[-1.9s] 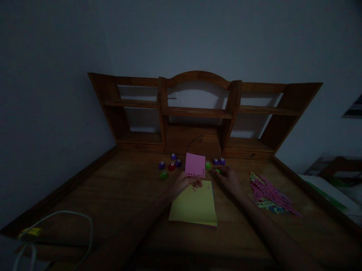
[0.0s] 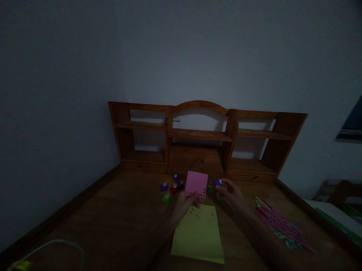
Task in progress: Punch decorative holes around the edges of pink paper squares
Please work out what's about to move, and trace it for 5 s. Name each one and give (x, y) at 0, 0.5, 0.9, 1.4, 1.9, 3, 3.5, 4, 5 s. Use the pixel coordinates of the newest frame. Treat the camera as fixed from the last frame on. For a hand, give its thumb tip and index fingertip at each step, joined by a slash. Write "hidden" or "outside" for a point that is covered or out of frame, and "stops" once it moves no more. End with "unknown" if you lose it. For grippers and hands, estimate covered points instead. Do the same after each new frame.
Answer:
pink paper square: (196, 184) (198, 186) (199, 187) (198, 188) (198, 191) (202, 194) (202, 196) (202, 195) (202, 192)
purple craft punch: (218, 183) (214, 196) (212, 198) (212, 198) (210, 200) (207, 204) (207, 204) (208, 205) (209, 201)
left hand: (199, 191)/(201, 197) (201, 194)/(200, 200) (202, 195)/(201, 203) (203, 197)/(201, 200) (205, 199)/(202, 201) stops
right hand: (217, 186)/(217, 183) (210, 202)/(209, 193) (209, 204)/(208, 196) (211, 201)/(208, 197) (211, 201)/(208, 197) (208, 204)/(207, 205) (210, 204)/(207, 205) (210, 204)/(209, 207) (211, 200)/(211, 204)

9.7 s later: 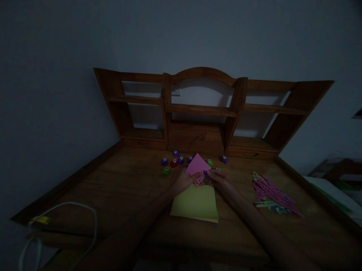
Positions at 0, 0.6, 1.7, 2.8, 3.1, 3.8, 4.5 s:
pink paper square: (198, 168) (197, 165) (195, 162) (192, 161) (190, 160) (191, 160) (194, 163)
left hand: (203, 173)/(201, 171) (203, 172)/(199, 172) (199, 169)/(198, 173) (194, 163)/(197, 174) stops
right hand: (209, 174)/(206, 174) (214, 170)/(210, 169) (210, 173)/(207, 172) (211, 171)/(206, 172) (209, 174)/(204, 174) (206, 179)/(206, 170) (206, 181)/(205, 171)

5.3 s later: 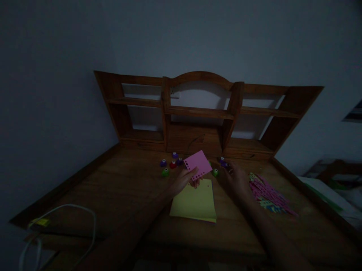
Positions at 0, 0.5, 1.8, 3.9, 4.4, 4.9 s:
pink paper square: (197, 166) (202, 169) (199, 168) (196, 164) (187, 159) (191, 159)
red craft punch: (173, 164) (173, 164) (173, 164) (215, 156) (213, 167) (206, 169)
left hand: (198, 168)/(201, 179) (200, 172)/(200, 178) (194, 164)/(201, 177) (197, 170)/(197, 168) (190, 163)/(190, 169) unknown
right hand: (223, 169)/(224, 161) (225, 171)/(223, 164) (223, 172)/(223, 165) (211, 151)/(211, 151) (217, 165)/(215, 163) (209, 169)/(207, 165)

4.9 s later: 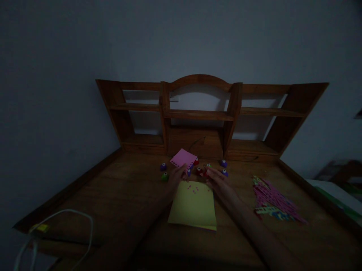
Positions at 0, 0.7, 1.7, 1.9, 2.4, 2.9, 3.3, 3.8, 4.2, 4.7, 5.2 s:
pink paper square: (190, 163) (194, 163) (188, 163) (188, 163) (189, 163) (191, 163) (193, 165) (196, 168) (197, 170) stops
right hand: (209, 173)/(206, 168) (210, 173)/(208, 169) (213, 169)/(207, 172) (210, 172)/(206, 170) (205, 178)/(205, 171) (202, 181)/(202, 173) (202, 182)/(203, 174) (204, 178)/(203, 177) stops

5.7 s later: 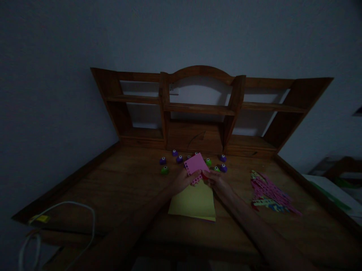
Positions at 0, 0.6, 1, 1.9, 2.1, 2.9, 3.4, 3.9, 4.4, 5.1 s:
pink paper square: (196, 168) (190, 158) (189, 157) (192, 159) (193, 160) (195, 163) (195, 163) (194, 167) (195, 164) (189, 156)
left hand: (200, 172)/(201, 170) (194, 164)/(194, 170) (193, 164)/(192, 172) (195, 166)/(194, 171) (197, 168)/(194, 173) (199, 171)/(198, 172) (199, 172)/(198, 173) (197, 166)/(199, 173) (200, 171)/(199, 174) (191, 163)/(190, 170)

